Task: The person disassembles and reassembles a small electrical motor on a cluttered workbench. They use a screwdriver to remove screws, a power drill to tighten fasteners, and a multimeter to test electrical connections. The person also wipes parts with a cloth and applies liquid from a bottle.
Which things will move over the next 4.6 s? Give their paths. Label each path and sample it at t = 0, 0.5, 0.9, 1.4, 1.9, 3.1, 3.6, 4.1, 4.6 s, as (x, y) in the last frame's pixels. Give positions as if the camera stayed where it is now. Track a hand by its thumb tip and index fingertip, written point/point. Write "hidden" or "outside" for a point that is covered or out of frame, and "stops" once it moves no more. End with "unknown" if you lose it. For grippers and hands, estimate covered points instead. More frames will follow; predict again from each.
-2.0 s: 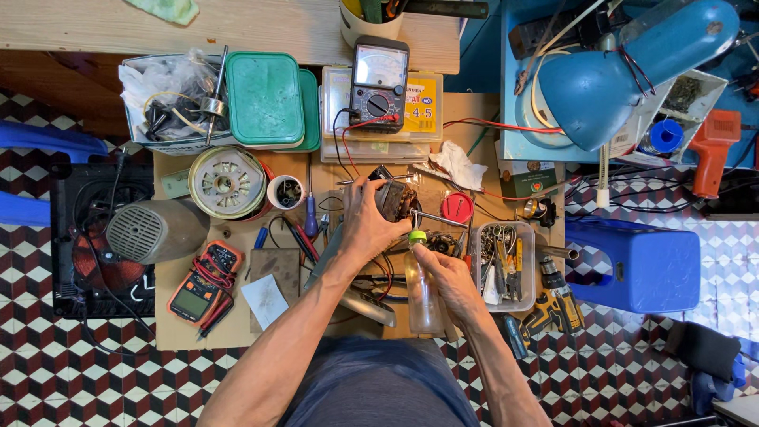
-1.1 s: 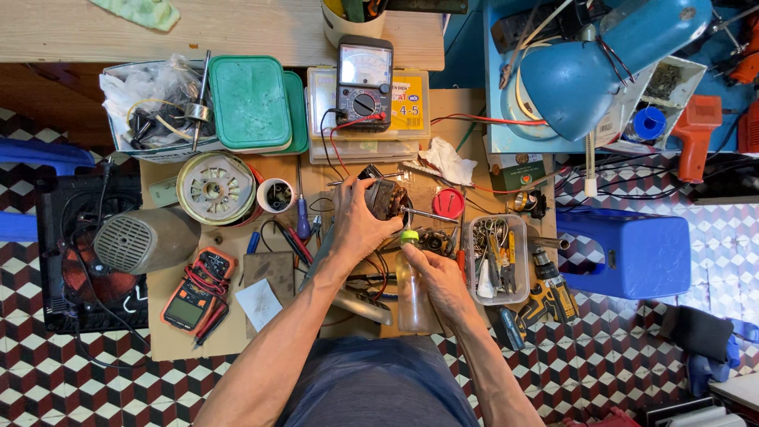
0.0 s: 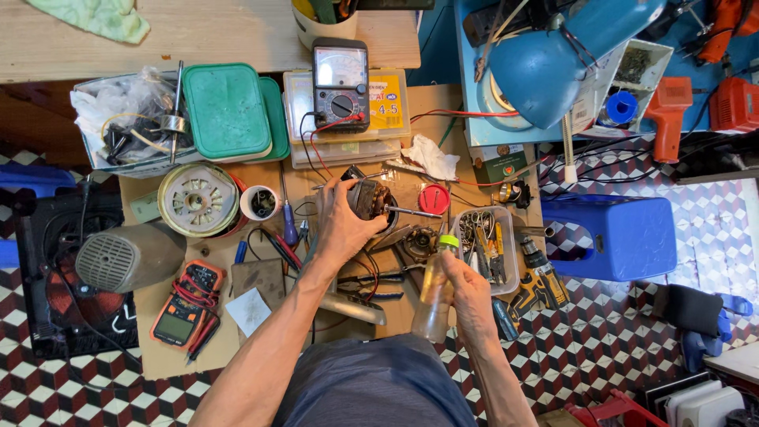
clear oil bottle with green cap: (436, 293) (733, 70) (662, 18) (645, 35) hidden hidden hidden hidden hidden
metal motor end cover: (419, 242) (419, 242) (419, 242) (419, 242) (419, 242) (419, 242) (429, 251) (433, 244) (475, 244)
right hand: (451, 260)/(436, 275) (740, 64)/outside outside (629, 7)/(667, 2) (504, 222)/(495, 223) (440, 277)/(436, 275) (435, 274)/(432, 274) (439, 271)/(445, 273) (474, 281)/(477, 278)

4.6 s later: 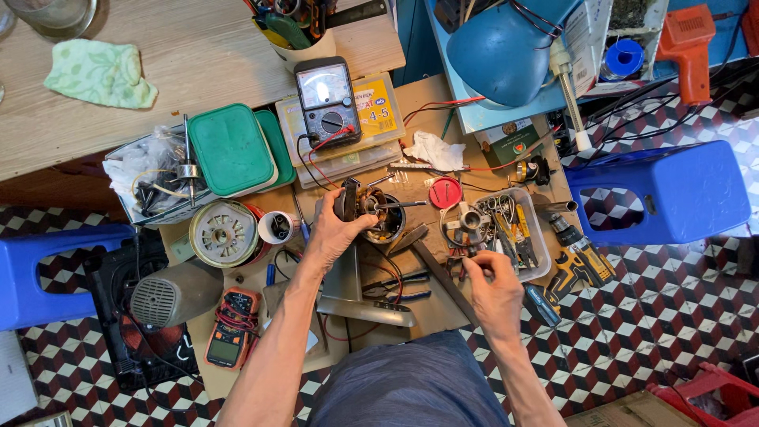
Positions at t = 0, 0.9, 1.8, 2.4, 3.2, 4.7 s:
small electric fan motor with shaft: (358, 203) (359, 205) (361, 207) (362, 208) (355, 215) (368, 231)
metal motor end cover: (466, 225) (442, 209) (437, 211) (424, 209) (408, 212) (401, 229)
left hand: (375, 220)/(344, 192) (374, 225)/(344, 194) (376, 226)/(343, 193) (378, 227)/(345, 194) (368, 231)/(335, 201) (371, 246)/(354, 216)
right hand: (468, 264)/(472, 260) (452, 254)/(453, 251) (446, 253)/(444, 250) (418, 252)/(418, 250) (401, 225)/(421, 194) (404, 226)/(400, 215)

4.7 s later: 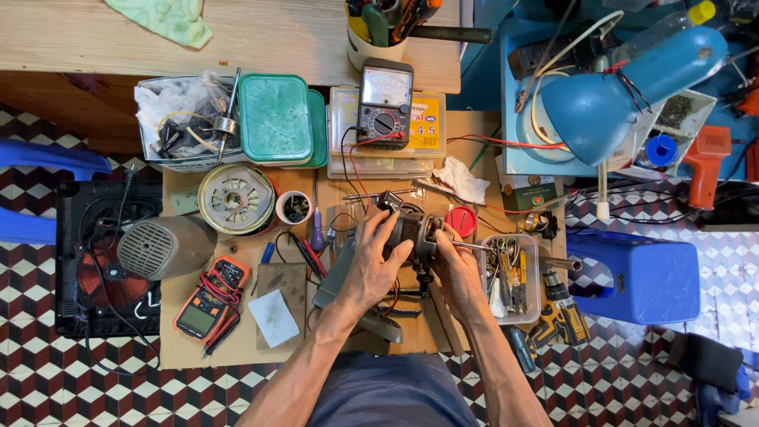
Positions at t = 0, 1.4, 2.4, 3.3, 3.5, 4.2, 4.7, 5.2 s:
small electric fan motor with shaft: (404, 231) (417, 239) (421, 247) (394, 229) (398, 222) (393, 218) (414, 219) (414, 220)
metal motor end cover: (428, 238) (435, 247) (443, 250) (369, 240) (374, 231) (377, 225) (412, 232) (415, 230)
left hand: (409, 245)/(396, 214) (425, 247)/(408, 217) (450, 277)/(414, 227) (411, 256)/(390, 234) (417, 243)/(397, 225) (412, 231)/(390, 220) (440, 237)/(401, 209) (444, 231)/(383, 208)
right hand: (443, 236)/(434, 225) (454, 237)/(438, 245) (451, 242)/(431, 233) (422, 220)/(394, 216) (426, 211)/(400, 207) (424, 210)/(411, 242) (446, 211)/(443, 230) (444, 209)/(438, 233)

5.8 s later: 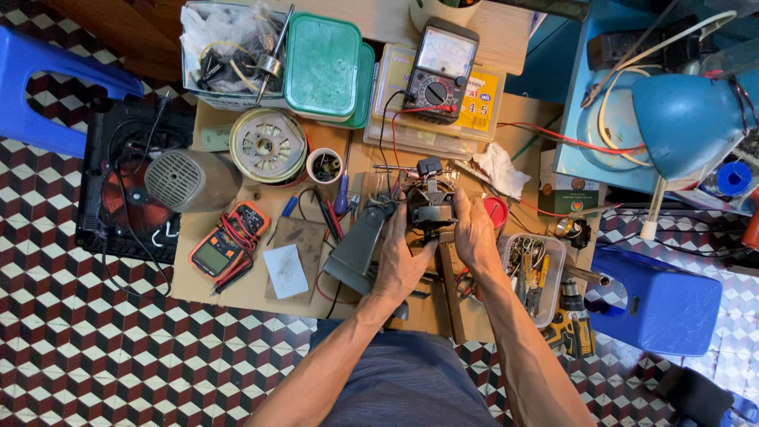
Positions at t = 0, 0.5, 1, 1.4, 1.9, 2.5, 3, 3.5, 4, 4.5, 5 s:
small round red lid: (495, 211) (495, 211) (495, 211) (495, 211) (495, 211) (495, 211) (495, 211) (495, 211) (500, 209) (489, 210) (478, 210)
left hand: (434, 242)/(398, 195) (398, 238)/(375, 194) (423, 228)/(416, 177) (412, 221)/(422, 174) (414, 222)/(425, 170) (414, 221)/(412, 188) (414, 231)/(401, 195) (408, 230)/(412, 187) (405, 233)/(409, 195) (410, 236)/(408, 195) (415, 237)/(412, 194)
right hand: (462, 192)/(459, 209) (468, 191)/(465, 193) (472, 196)/(463, 211) (470, 202)/(458, 211) (467, 200)/(452, 210) (469, 201)/(458, 198) (456, 205)/(458, 201) (454, 204)/(456, 200) (484, 209)/(493, 205) (480, 215)/(485, 215) (470, 218)/(475, 221)

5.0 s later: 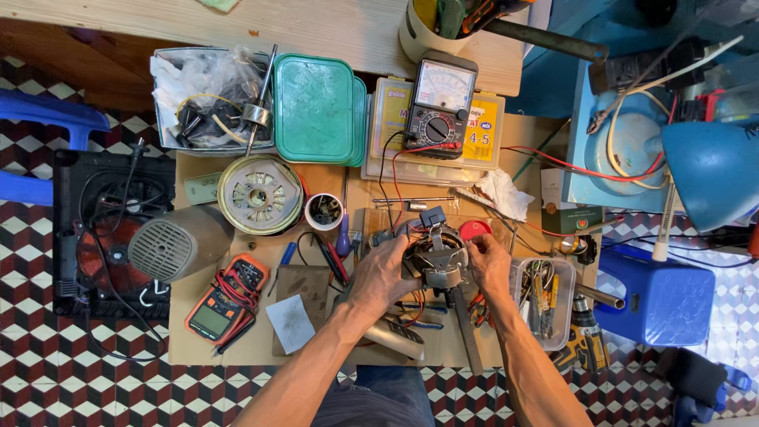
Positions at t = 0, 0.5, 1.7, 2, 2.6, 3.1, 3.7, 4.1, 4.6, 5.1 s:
small electric fan motor with shaft: (435, 253) (430, 255) (425, 256) (428, 256) (435, 250) (434, 249) (434, 247) (429, 239) (424, 237) (425, 234)
metal motor end cover: (442, 266) (435, 266) (431, 268) (434, 267) (442, 260) (441, 261) (438, 261) (436, 255) (432, 253) (432, 250)
small metal screw: hidden hidden hidden hidden (440, 301) (419, 292) hidden hidden hidden hidden
left hand: (418, 284)/(409, 240) (413, 280)/(405, 243) (410, 278)/(405, 237) (411, 277)/(408, 235) (422, 282)/(411, 232) (422, 281)/(405, 238) (414, 276)/(410, 229) (421, 274)/(404, 225) (418, 274)/(405, 225) (411, 268)/(410, 216)
right hand: (467, 242)/(471, 243) (477, 240)/(485, 230) (476, 236)/(481, 229) (459, 235)/(464, 228) (445, 312)/(451, 307) (417, 295)/(421, 297) (415, 289)/(422, 292) (410, 307)/(422, 290) (414, 316)/(437, 298) (506, 256)/(509, 248)

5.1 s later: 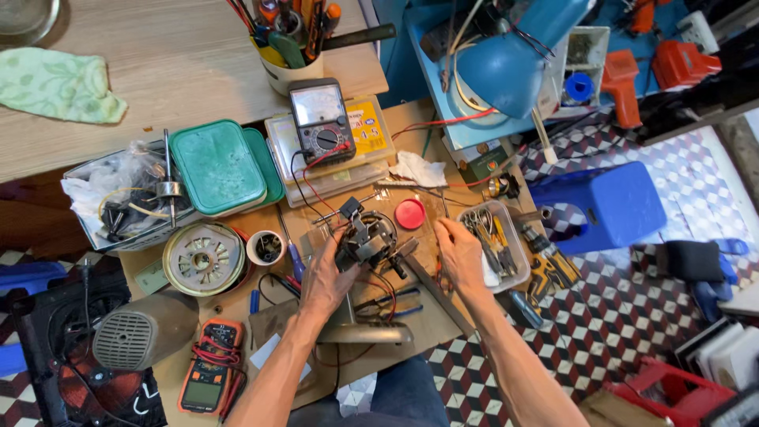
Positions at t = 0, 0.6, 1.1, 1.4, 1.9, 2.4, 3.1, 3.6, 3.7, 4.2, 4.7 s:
small electric fan motor with shaft: (366, 237) (368, 244) (368, 244) (368, 244) (368, 244) (368, 244) (381, 250) stops
metal motor end cover: (372, 246) (372, 251) (372, 251) (372, 251) (372, 251) (372, 251) (384, 260) stops
crumpled white cloth: (419, 170) (423, 157) (513, 301) (480, 314) (381, 362) (336, 328) hidden hidden hidden hidden hidden
yellow and black cordless drill: (547, 266) (547, 266) (547, 266) (547, 266) (549, 268) (711, 353) (425, 392) (409, 371) (409, 371) (414, 370) (407, 363)
left hand: (363, 268)/(344, 226) (380, 325)/(352, 300) (507, 293)/(506, 272) (462, 296)/(465, 294) (364, 357)/(356, 350) (321, 306)/(325, 297) (381, 287)/(359, 231) (379, 279)/(358, 230) stops
right hand: (439, 226)/(440, 219) (430, 170)/(430, 171) (524, 299)/(493, 290) (569, 292)/(555, 296) (525, 278)/(530, 275) (679, 350)/(675, 327) (402, 405)/(425, 382) (392, 382)/(412, 363) (390, 383)/(408, 362) (386, 390)/(405, 370) (382, 380)/(408, 363)

